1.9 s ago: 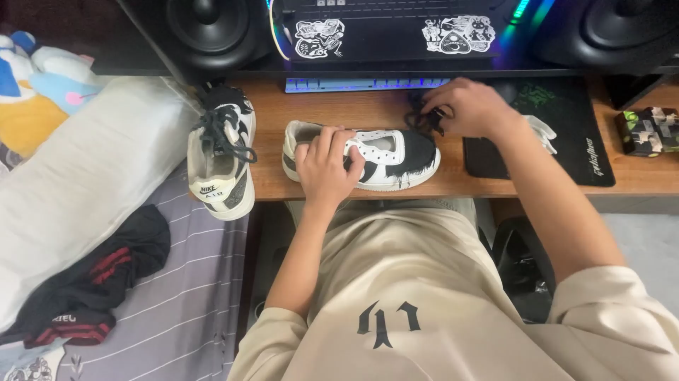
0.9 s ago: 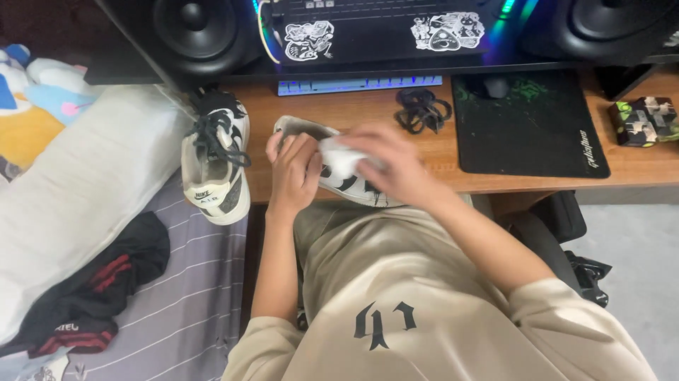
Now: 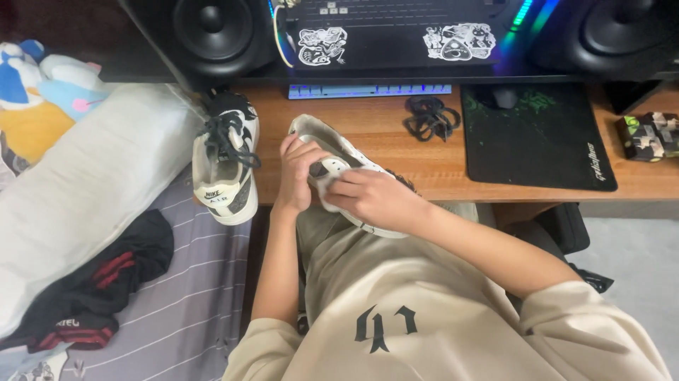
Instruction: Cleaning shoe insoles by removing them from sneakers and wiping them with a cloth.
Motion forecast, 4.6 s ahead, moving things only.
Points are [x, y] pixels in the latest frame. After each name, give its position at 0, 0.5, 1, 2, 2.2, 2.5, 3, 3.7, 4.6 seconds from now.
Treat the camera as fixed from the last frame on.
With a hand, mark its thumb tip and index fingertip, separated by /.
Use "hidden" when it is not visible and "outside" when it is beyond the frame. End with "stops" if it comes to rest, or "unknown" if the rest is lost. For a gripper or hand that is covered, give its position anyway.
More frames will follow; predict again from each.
white wiping cloth: [327, 190] [318, 179] [317, 171] [340, 207] [320, 186] [327, 208] [374, 155] [337, 149] [357, 158]
left hand: [308, 160]/[332, 165] [299, 169]/[335, 164] [299, 170]/[335, 161] [297, 163]/[343, 158] [297, 168]/[338, 158] [297, 168]/[340, 162] [337, 159]/[329, 175] [338, 158]/[331, 146] [337, 156]/[337, 134]
right hand: [335, 200]/[335, 200] [324, 199]/[323, 202] [318, 184]/[315, 186] [352, 203]/[347, 205] [331, 184]/[329, 189] [345, 199]/[333, 210] [400, 154]/[376, 138] [356, 144]/[333, 136] [377, 156]/[349, 152]

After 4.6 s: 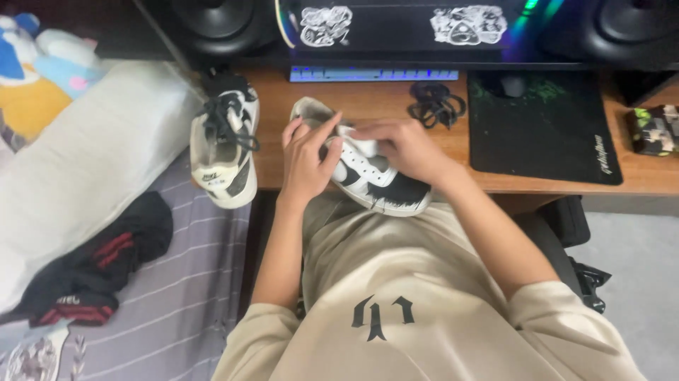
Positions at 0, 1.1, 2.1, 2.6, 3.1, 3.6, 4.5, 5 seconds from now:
white wiping cloth: [361, 142] [348, 128] [350, 136] [364, 157] [374, 161] [358, 146] [392, 173] [387, 151]
right hand: [380, 141]/[352, 136] [366, 126]/[343, 121] [364, 133]/[341, 127] [384, 152]/[358, 150] [391, 154]/[367, 153] [374, 141]/[351, 141] [407, 170]/[392, 177] [404, 147]/[379, 146]

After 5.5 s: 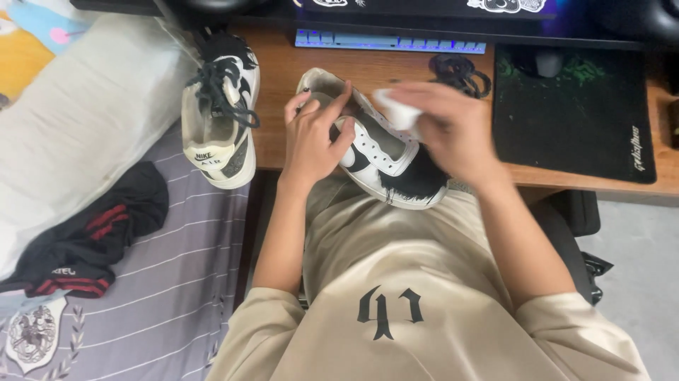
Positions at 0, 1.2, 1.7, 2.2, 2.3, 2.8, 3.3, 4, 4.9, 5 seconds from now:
white wiping cloth: [397, 110] [397, 155] [368, 101] [359, 107] [360, 89] [369, 120] [397, 151] [374, 132] [388, 142] [399, 153]
left hand: [353, 119]/[351, 89] [351, 120]/[352, 88] [353, 121]/[353, 88] [352, 124]/[352, 104] [353, 124]/[352, 105] [351, 124]/[354, 93] stops
right hand: [423, 112]/[388, 95] [422, 149]/[392, 151] [382, 99]/[374, 88] [375, 106]/[360, 96] [375, 90]/[366, 81] [386, 127]/[375, 119] [416, 149]/[398, 149] [396, 134]/[380, 134] [403, 139]/[392, 146] [425, 159]/[403, 150]

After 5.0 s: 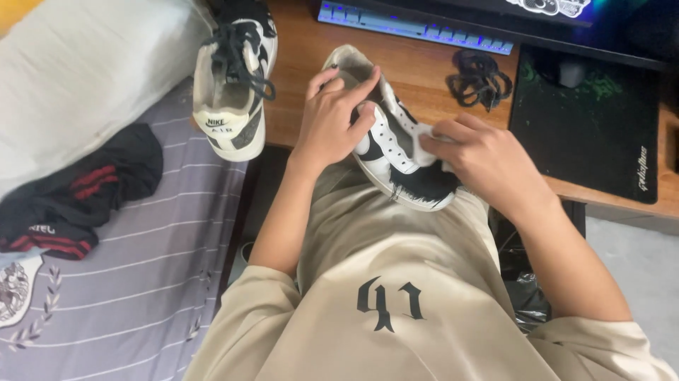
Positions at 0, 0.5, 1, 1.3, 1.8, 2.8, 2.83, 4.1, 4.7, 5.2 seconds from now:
white wiping cloth: [422, 145] [371, 107] [403, 176] [409, 146] [410, 119] [420, 146] [421, 146] [371, 108] [416, 175] [397, 87]
left hand: [369, 103]/[380, 72] [362, 98]/[383, 71] [370, 101]/[381, 73] [371, 101]/[381, 73] [372, 99]/[380, 80] [374, 99]/[380, 79] [374, 99]/[380, 79] [356, 91]/[384, 70] [375, 96]/[384, 77] [376, 97]/[379, 86]
right hand: [448, 154]/[426, 143] [376, 122]/[374, 125] [408, 165]/[405, 171] [424, 143]/[417, 147] [431, 120]/[413, 114] [440, 145]/[425, 150] [439, 147]/[425, 153] [374, 122]/[373, 127] [434, 161]/[421, 170] [412, 94]/[399, 79]

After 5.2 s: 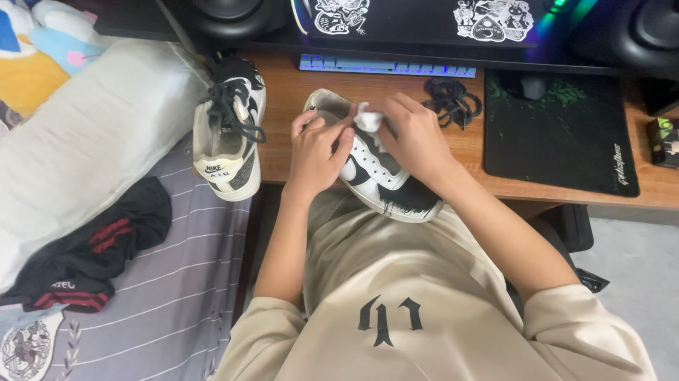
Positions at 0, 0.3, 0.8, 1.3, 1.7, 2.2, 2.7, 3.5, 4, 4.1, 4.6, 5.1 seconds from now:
white wiping cloth: [368, 120] [385, 150] [365, 123] [400, 162] [359, 126] [352, 168] [406, 178] [385, 141] [443, 177] [444, 155] [348, 170] [341, 140]
left hand: [351, 131]/[355, 120] [351, 134]/[355, 118] [351, 134]/[356, 118] [350, 133]/[354, 115] [349, 133]/[353, 124] [328, 133]/[361, 113] [343, 132]/[361, 119] [340, 135]/[362, 120] [342, 136]/[362, 116] [340, 136]/[361, 116] [329, 134]/[362, 115] [329, 132]/[360, 112]
right hand: [383, 125]/[369, 113] [405, 149]/[391, 149] [382, 128]/[374, 121] [419, 163]/[408, 163] [375, 129]/[366, 123] [361, 166]/[361, 169] [416, 172]/[413, 181] [402, 137]/[384, 137] [450, 175]/[439, 173] [460, 151]/[449, 148] [358, 163]/[351, 166] [346, 152]/[343, 154]

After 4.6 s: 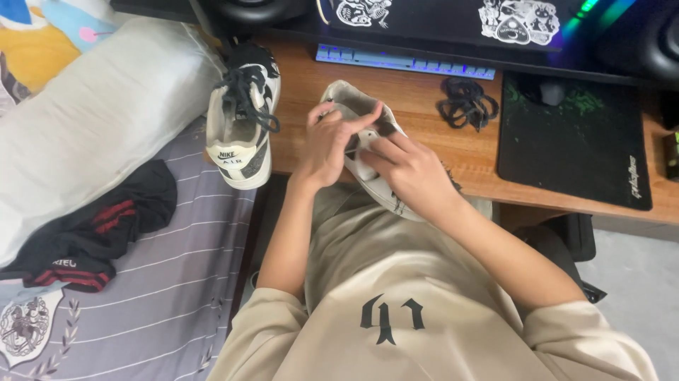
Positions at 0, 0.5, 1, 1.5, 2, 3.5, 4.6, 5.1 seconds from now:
white wiping cloth: [364, 164] [359, 133] [396, 183] [423, 140] [389, 128] [444, 160] [357, 156] [386, 196]
left hand: [349, 126]/[382, 109] [349, 124]/[380, 106] [356, 125]/[381, 100] [361, 125]/[382, 99] [362, 122]/[379, 106] [362, 124]/[376, 96] [351, 123]/[379, 98] [374, 125]/[384, 98]
right hand: [375, 158]/[368, 160] [364, 146]/[360, 148] [406, 174]/[400, 183] [435, 135]/[421, 128] [404, 135]/[388, 124] [456, 164]/[446, 153] [366, 138]/[365, 143] [391, 181]/[397, 190]

